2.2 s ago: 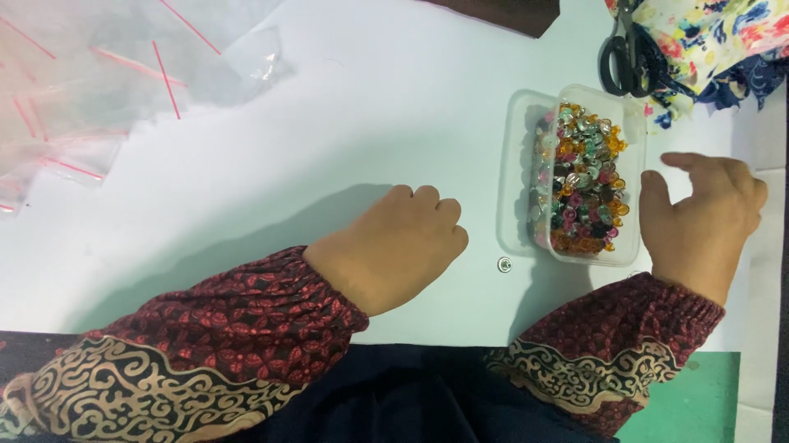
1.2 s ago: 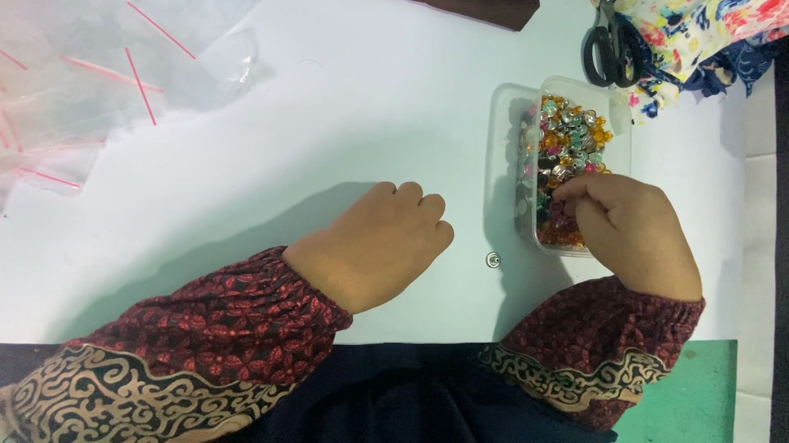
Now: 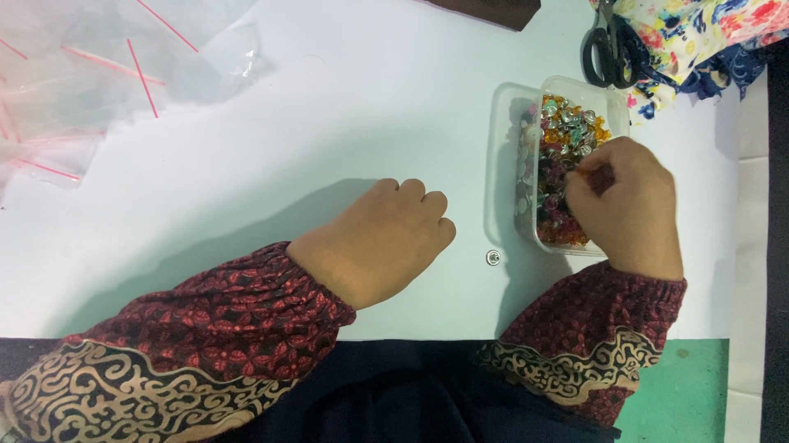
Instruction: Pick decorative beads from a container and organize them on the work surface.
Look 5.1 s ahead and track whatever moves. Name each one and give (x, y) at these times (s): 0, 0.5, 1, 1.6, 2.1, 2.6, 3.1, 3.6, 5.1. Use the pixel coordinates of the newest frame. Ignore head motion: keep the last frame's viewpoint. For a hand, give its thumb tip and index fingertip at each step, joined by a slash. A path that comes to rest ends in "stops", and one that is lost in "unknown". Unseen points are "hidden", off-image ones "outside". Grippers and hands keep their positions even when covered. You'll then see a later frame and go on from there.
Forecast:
pink translucent bead: hidden (593, 160) (590, 160) (584, 160) (591, 152) (629, 148) (259, 58) stops
right hand: (582, 180)/(583, 169) (643, 181)/(604, 168) (594, 167)/(594, 157) (588, 166)/(589, 163) (599, 152)/(599, 151) (631, 166)/(658, 150) (638, 156)/(660, 158) (579, 163)/(569, 142) (546, 165)/(544, 159)

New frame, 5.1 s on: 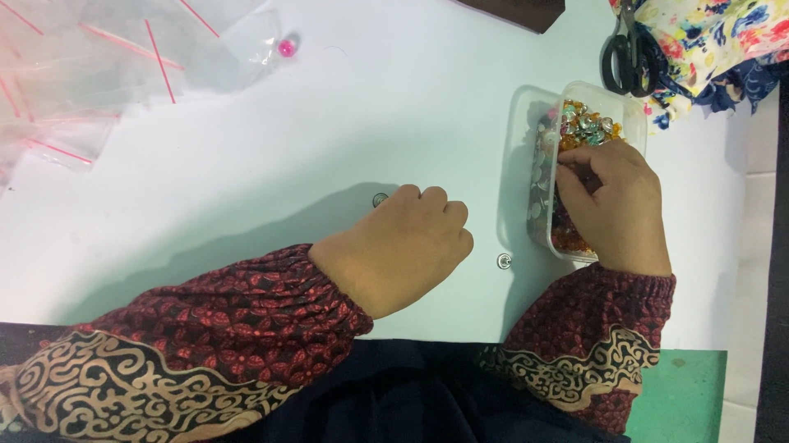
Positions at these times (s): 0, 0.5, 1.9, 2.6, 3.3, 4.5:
left hand: (412, 236)/(422, 260) (421, 237)/(429, 263) (419, 253)/(428, 279) (416, 253)/(424, 283) (421, 256)/(428, 285) (426, 266)/(431, 291)
right hand: (560, 169)/(558, 163) (565, 174)/(558, 166) (567, 181)/(558, 173) (566, 181)/(556, 172) (566, 188)/(553, 177) (566, 192)/(556, 178)

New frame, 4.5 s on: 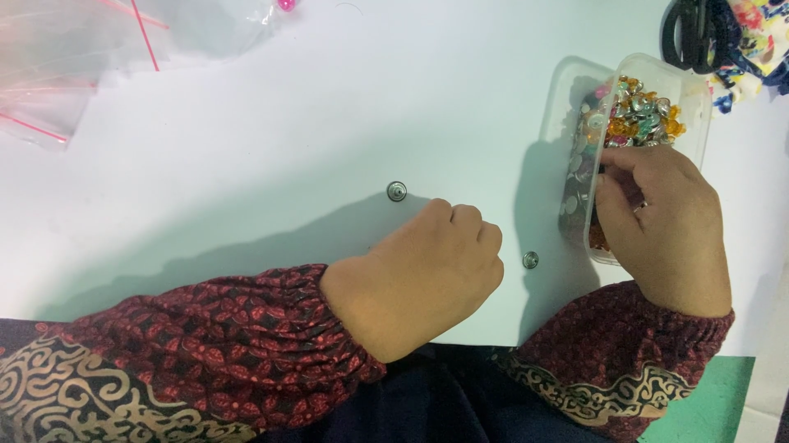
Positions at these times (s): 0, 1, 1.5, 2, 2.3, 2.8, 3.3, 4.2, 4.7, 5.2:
left hand: (445, 256)/(449, 284) (438, 251)/(448, 283) (439, 249)/(446, 284) (445, 253)/(452, 283) (441, 255)/(448, 285) (453, 262)/(455, 290) (446, 262)/(450, 293) (442, 267)/(448, 296) (442, 266)/(445, 297) (462, 275)/(461, 295)

